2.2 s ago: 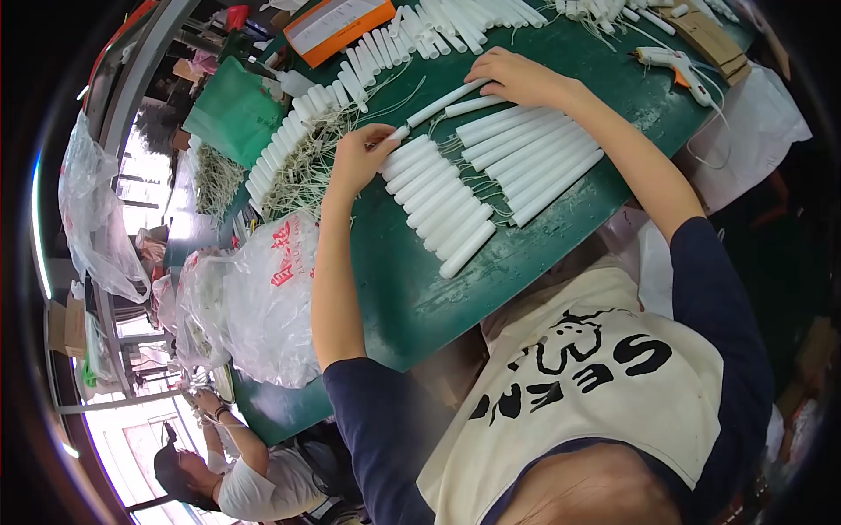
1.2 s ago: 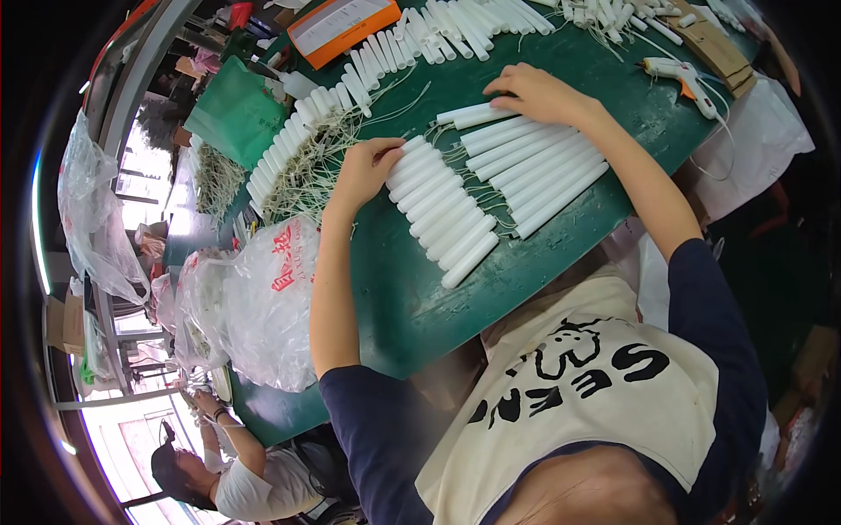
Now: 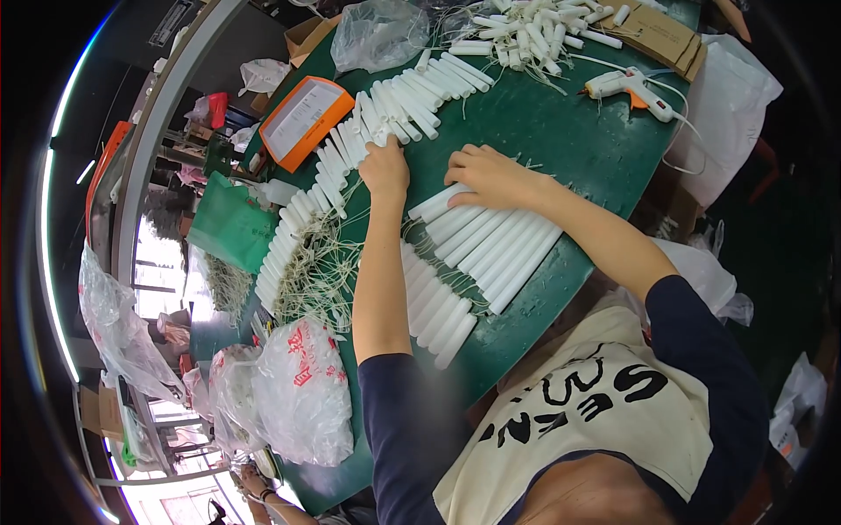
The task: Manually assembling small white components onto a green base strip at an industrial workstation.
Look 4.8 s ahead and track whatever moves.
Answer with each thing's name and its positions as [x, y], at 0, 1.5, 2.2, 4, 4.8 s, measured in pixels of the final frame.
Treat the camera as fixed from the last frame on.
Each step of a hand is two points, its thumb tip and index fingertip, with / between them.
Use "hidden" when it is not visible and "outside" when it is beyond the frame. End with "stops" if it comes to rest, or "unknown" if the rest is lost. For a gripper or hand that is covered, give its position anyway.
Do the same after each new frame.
long white tube: [382, 131] [482, 177] [483, 202] [472, 151] [506, 152]
short white tube with wire: hidden [265, 291] [212, 272] [373, 240] [365, 258]
left hand: [400, 147]/[393, 146] [270, 289]/[268, 301] [218, 286]/[228, 278] [373, 226]/[367, 213] [422, 184]/[424, 175]
right hand: [453, 203]/[456, 185] [492, 185]/[480, 167] [493, 207]/[478, 193] [475, 180]/[483, 174] [499, 175]/[522, 156]

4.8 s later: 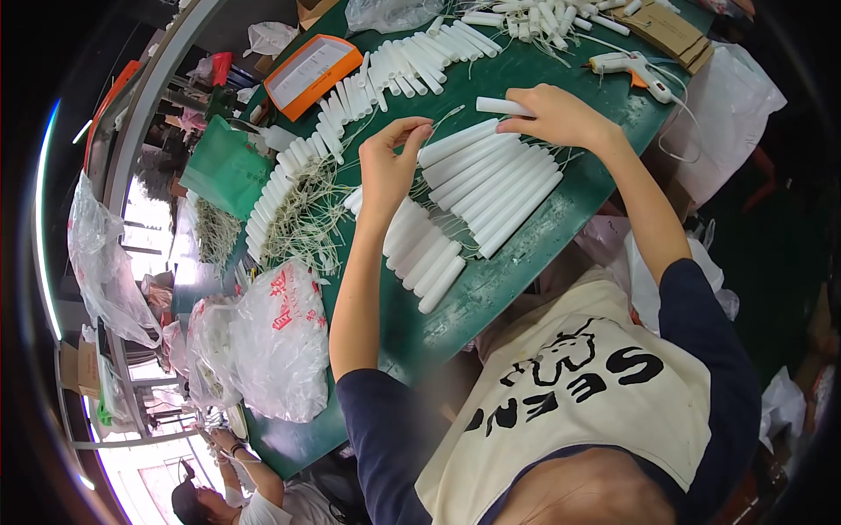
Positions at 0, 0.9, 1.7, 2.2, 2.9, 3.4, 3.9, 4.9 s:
long white tube: [509, 108] [484, 140] [441, 150] [435, 147] [435, 148] [433, 148] [432, 144] [433, 151]
short white tube with wire: [360, 196] hidden hidden hidden hidden hidden hidden [370, 180]
left hand: [425, 128]/[428, 121] [410, 169]/[410, 157] [408, 173]/[401, 165] [391, 162]/[389, 153] [389, 160]/[386, 153] [385, 159]/[381, 150] [388, 165]/[388, 156] [387, 166]/[386, 158]
right hand: [500, 127]/[524, 114] [487, 149]/[490, 131] [444, 154]/[442, 138] [439, 148]/[433, 140] [437, 148]/[429, 139] [437, 152]/[427, 140] [432, 144]/[429, 133] [437, 152]/[432, 143]

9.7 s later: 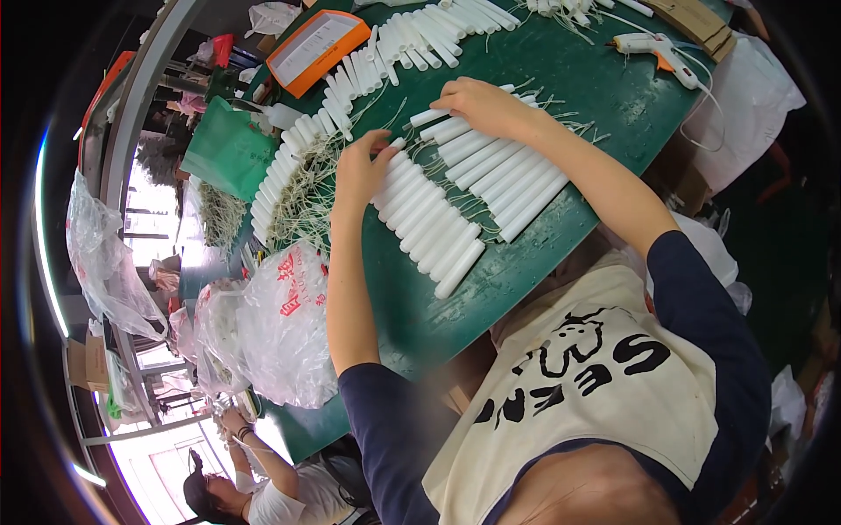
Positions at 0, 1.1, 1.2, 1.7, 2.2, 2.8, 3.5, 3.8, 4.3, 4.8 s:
long white tube: hidden hidden hidden [423, 58] [429, 95] [430, 77] [441, 81] [444, 56] [443, 61] [451, 45]
short white tube with wire: hidden hidden hidden hidden hidden [251, 225] [184, 197] [183, 135] [261, 104] [312, 127]
left hand: [394, 145]/[388, 132] [411, 90]/[404, 88] [431, 70]/[422, 74] [441, 63]/[419, 81] [369, 133]/[368, 147] [272, 200]/[264, 220] [195, 210]/[208, 204] [197, 162]/[222, 136] [285, 103]/[306, 92] [327, 111]/[329, 104]
right hand: [457, 111]/[436, 106] [463, 127]/[448, 124] [462, 127]/[452, 126] [465, 109]/[457, 97] [451, 92]/[442, 79] [465, 76]/[467, 64] [456, 86]/[461, 78] [440, 84]/[433, 89] [434, 124]/[452, 101] [434, 88]/[459, 80]

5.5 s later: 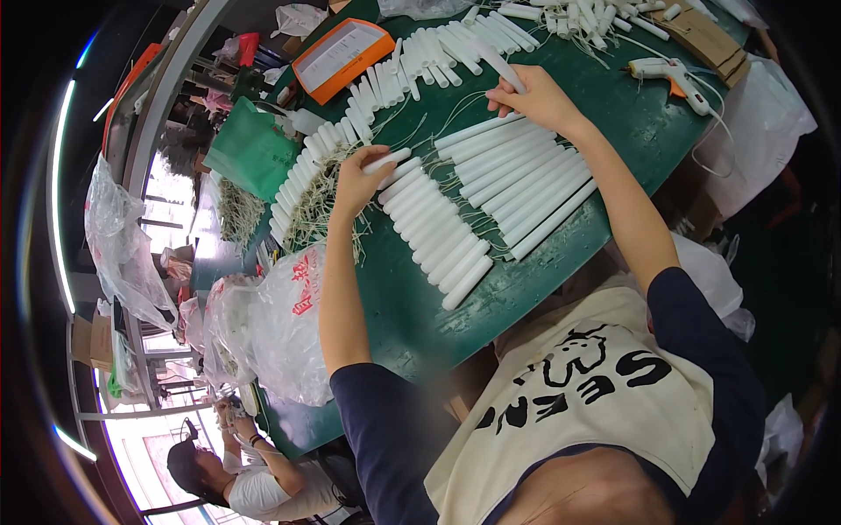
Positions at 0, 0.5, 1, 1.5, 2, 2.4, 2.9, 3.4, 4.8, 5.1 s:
long white tube: [501, 67] [499, 69] [494, 80] [506, 91] [495, 108] [488, 114] [479, 126] [479, 129] [466, 126] [465, 129]
short white tube with wire: [386, 161] [396, 164] [407, 165] stops
left hand: [392, 161]/[388, 149] [398, 154]/[399, 144] [459, 113]/[460, 102] [416, 101]/[413, 97] [439, 111]/[440, 102] [431, 144]/[435, 134] [424, 139]/[436, 130] [417, 138]/[429, 129] [417, 136]/[420, 130] [416, 137]/[418, 131]
right hand: [488, 92]/[506, 97] [494, 91]/[512, 95] [496, 97]/[500, 100] [502, 103]/[526, 98] [500, 118]/[515, 106] [500, 120]/[505, 104] [493, 135]/[488, 119] [490, 130]/[488, 118] [479, 127]/[477, 117] [478, 131]/[476, 118]

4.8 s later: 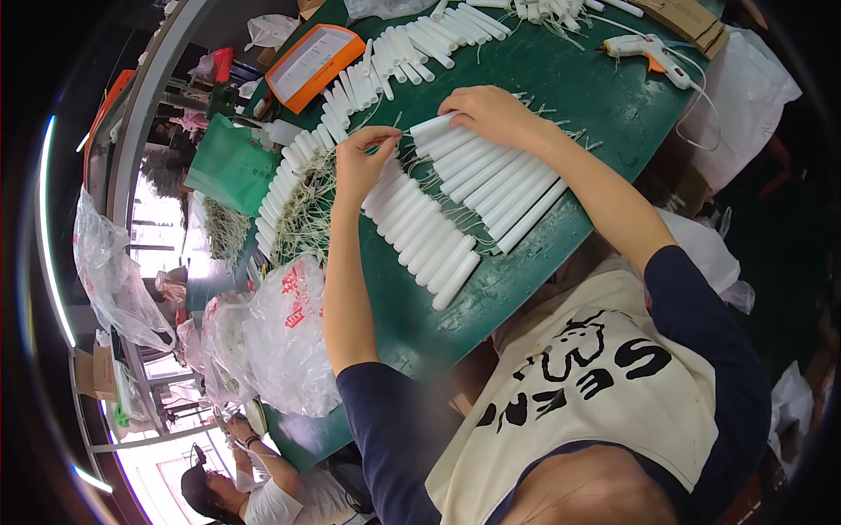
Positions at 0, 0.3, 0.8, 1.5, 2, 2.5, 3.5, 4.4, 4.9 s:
left hand: [393, 137]/[395, 130] [392, 138]/[394, 131] [390, 141]/[392, 133] [389, 143]/[391, 133] [397, 141]/[396, 125] [385, 143]/[379, 122] [370, 166]/[370, 158] [401, 90]/[395, 91] [409, 79]/[392, 94]
right hand: [455, 122]/[451, 111] [454, 126]/[450, 113] [451, 123]/[453, 115] [448, 123]/[446, 112] [450, 124]/[444, 115] [458, 115]/[446, 108] [480, 108]/[456, 105] [480, 120]/[453, 115] [468, 123]/[458, 121]

